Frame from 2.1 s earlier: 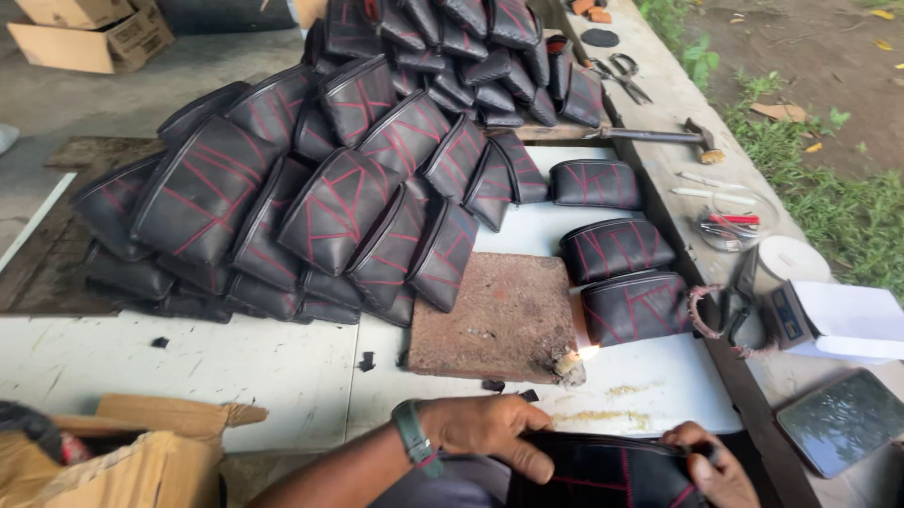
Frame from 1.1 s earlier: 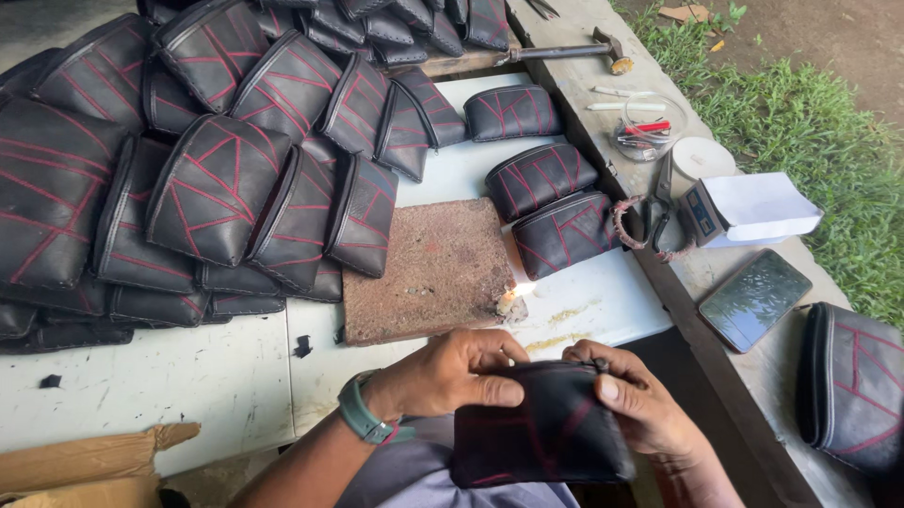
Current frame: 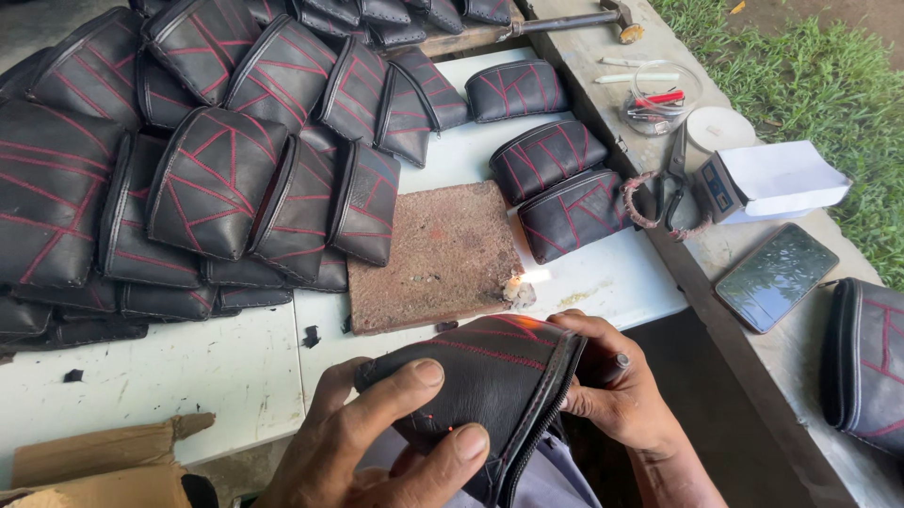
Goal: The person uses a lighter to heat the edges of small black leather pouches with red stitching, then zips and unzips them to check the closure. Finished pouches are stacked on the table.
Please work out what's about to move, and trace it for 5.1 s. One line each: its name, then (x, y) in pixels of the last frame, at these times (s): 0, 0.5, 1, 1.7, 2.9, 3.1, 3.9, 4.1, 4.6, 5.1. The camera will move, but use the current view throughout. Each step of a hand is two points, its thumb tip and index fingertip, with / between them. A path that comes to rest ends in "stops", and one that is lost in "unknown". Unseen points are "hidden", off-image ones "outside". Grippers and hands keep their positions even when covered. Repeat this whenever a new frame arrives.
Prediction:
black leather pouch with red stitching: (480, 395) (485, 401) (491, 388) (477, 385) (525, 398) (526, 389) (555, 363) (559, 352) (544, 341) (543, 324)
small dark metal hand tool: (614, 367) (605, 367) (595, 403) (565, 442) (587, 371) (590, 363) (633, 376) (644, 353) (616, 312) (611, 297)
left hand: (462, 465)/(481, 440) (459, 463)/(500, 475) (434, 367)/(419, 301) (408, 386)/(441, 315) (516, 377)/(499, 370) (523, 347)/(503, 341) (538, 356)/(531, 339) (526, 354)/(520, 331) (516, 306)/(513, 305) (512, 291)/(508, 293)
right hand: (559, 398)/(554, 321) (544, 396)/(548, 329) (573, 440)/(543, 353) (513, 471)/(527, 400) (549, 400)/(552, 381) (545, 369)/(560, 363) (584, 359)/(606, 359) (599, 342)/(615, 344) (575, 310)/(595, 315) (571, 298)/(592, 303)

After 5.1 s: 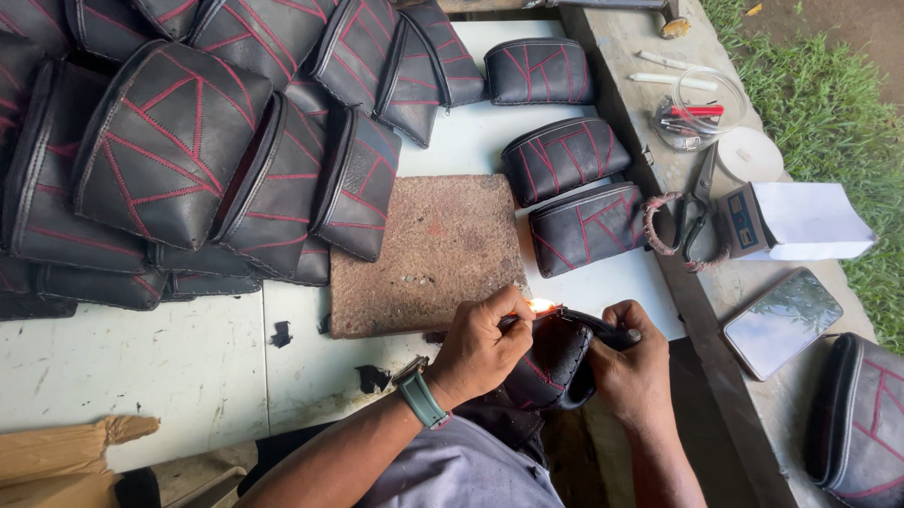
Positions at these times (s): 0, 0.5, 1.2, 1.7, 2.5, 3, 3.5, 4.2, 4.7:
black leather pouch with red stitching: (554, 360) (554, 382) (550, 364) (550, 355) (546, 355) (549, 349) (564, 390) (568, 429) outside
small dark metal hand tool: (630, 336) (626, 352) (617, 317) (620, 303) (620, 302) (622, 300) (643, 418) (652, 460) (640, 459)
left hand: (527, 322)/(523, 324) (528, 363)/(526, 365) (523, 355)/(518, 355) (525, 348)/(518, 345) (521, 340)/(514, 335) (525, 330)/(517, 325) (544, 445)/(555, 431) (546, 466)/(551, 434) outside
right hand: (583, 329)/(607, 339) (580, 349)/(605, 347) (569, 323)/(593, 320) (570, 311)/(591, 305) (573, 309)/(592, 307) (579, 305)/(596, 303) (598, 385)/(640, 383) (606, 420)/(636, 424) (591, 479)/(586, 464)

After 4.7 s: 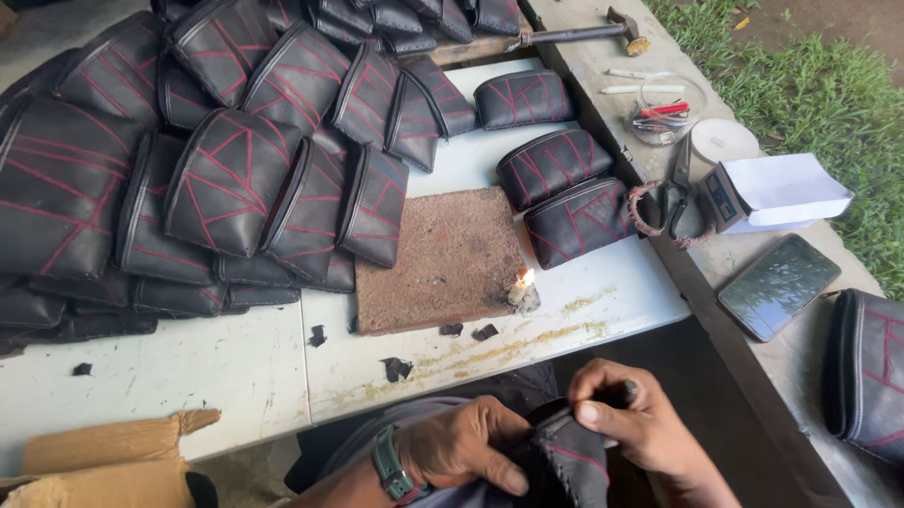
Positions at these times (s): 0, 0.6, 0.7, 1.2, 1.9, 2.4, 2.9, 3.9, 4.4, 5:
black leather pouch with red stitching: (562, 459) (537, 378) (539, 375) (534, 384) (525, 376) (520, 378) (457, 302) (437, 308) (398, 268) (377, 278)
small dark metal hand tool: (621, 392) (620, 405) (625, 406) (618, 393) (619, 351) (613, 343) (567, 366) (557, 360) (503, 316) (501, 324)
left hand: (517, 478)/(546, 447) (529, 398)/(511, 388) (523, 397)/(506, 365) (509, 367)/(518, 346) (475, 296)/(485, 299) (509, 353)/(529, 346) (394, 288)/(422, 261) (398, 310)/(406, 274) (337, 263)/(344, 232) (358, 317)/(345, 270)
right hand: (576, 410)/(577, 404) (557, 402)/(556, 370) (560, 401)/(562, 365) (556, 392)/(563, 369) (559, 346)/(559, 322) (585, 327)/(555, 307) (507, 381)/(513, 328) (524, 341)/(512, 332) (452, 322)/(466, 287) (471, 297)/(481, 265)

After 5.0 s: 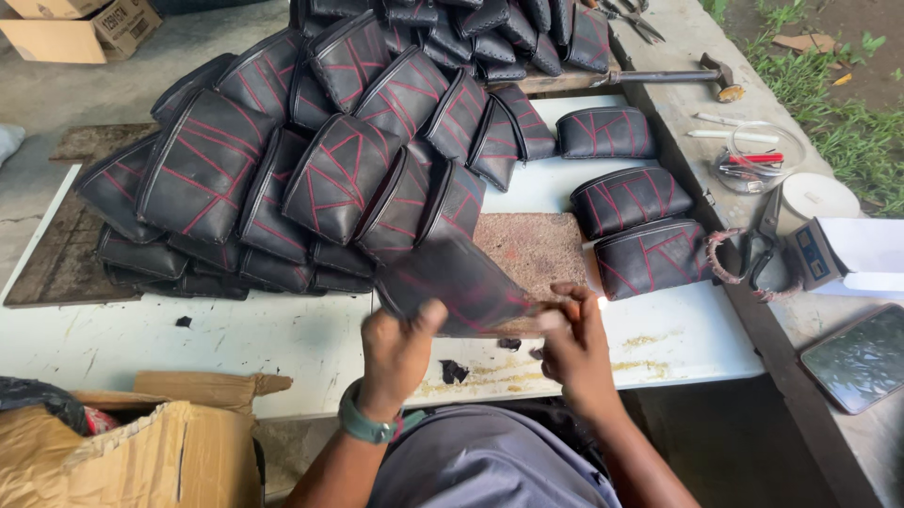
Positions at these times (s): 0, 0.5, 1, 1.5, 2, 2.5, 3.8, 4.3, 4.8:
black leather pouch with red stitching: (452, 286) (461, 317) (458, 318) (468, 329) (507, 322) (278, 130) stops
black leather pouch with red stitching: (605, 134) (605, 134) (605, 134) (605, 134) (605, 134) (605, 134) (620, 113) (599, 191) (599, 242)
small dark metal hand tool: (570, 342) (567, 349) (541, 364) (538, 386) (574, 349) (711, 225) (778, 255) (705, 130) (712, 144)
left hand: (441, 316)/(434, 273) (430, 349)/(441, 287) (444, 325)/(449, 287) (463, 340)/(480, 308) (468, 321)/(464, 292) (292, 117)/(249, 80) (599, 132)/(584, 120) (568, 196)/(552, 171) (557, 241)/(547, 218)
right hand: (543, 312)/(553, 285) (510, 362)/(517, 320) (502, 370)/(525, 331) (498, 381)/(517, 314) (536, 346)/(544, 321) (678, 237)/(680, 220) (732, 255)/(740, 242) (657, 150)/(654, 125) (677, 147)/(683, 140)

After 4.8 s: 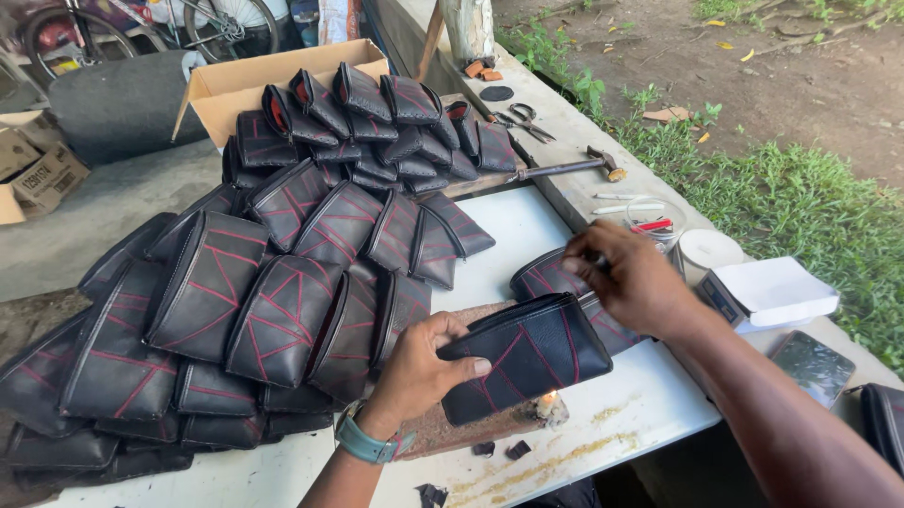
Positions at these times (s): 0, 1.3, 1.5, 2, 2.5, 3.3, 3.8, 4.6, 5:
black leather pouch with red stitching: (525, 357) outside outside outside (596, 497) (576, 466) (572, 464) (571, 463) (580, 476)
small dark metal hand tool: (596, 261) (621, 507) outside outside (661, 484) (634, 430) (625, 425) (609, 409) (630, 433)
left hand: (487, 365)/(474, 342) outside outside outside/(517, 483) (552, 488)/(546, 466) (532, 431)/(533, 419) (524, 431)/(522, 419) (520, 437)/(515, 426) (530, 448)/(525, 436)
right hand: (569, 266)/(573, 259) outside outside outside (612, 474)/(631, 464) (597, 426)/(614, 422) (588, 425)/(606, 415) (572, 419)/(592, 415) (587, 433)/(610, 431)

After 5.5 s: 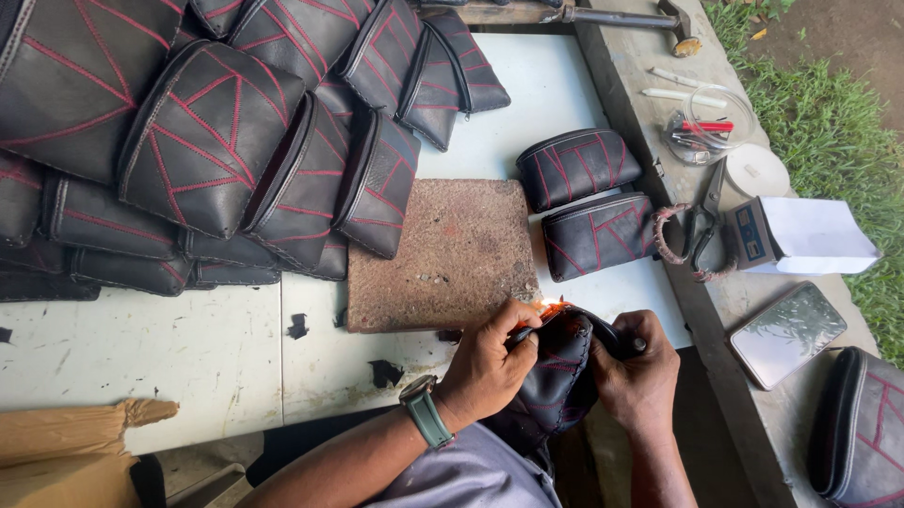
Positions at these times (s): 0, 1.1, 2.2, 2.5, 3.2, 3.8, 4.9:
black leather pouch with red stitching: (558, 370) (564, 415) (547, 481) (558, 454) (559, 442) (578, 383) (580, 366)
small dark metal hand tool: (636, 343) (647, 410) (625, 430) (650, 476) (638, 475) (636, 385) (629, 367)
left hand: (534, 338)/(534, 325) (533, 399)/(536, 390) (532, 492)/(544, 480) (558, 445)/(549, 434) (532, 407)/(535, 368) (547, 351)/(524, 379) (543, 332)/(526, 360)
right hand: (589, 334)/(616, 340) (589, 406)/(604, 384) (585, 460)/(568, 421) (622, 498)/(590, 402) (577, 457)/(580, 415) (597, 370)/(600, 342) (594, 353)/(596, 322)

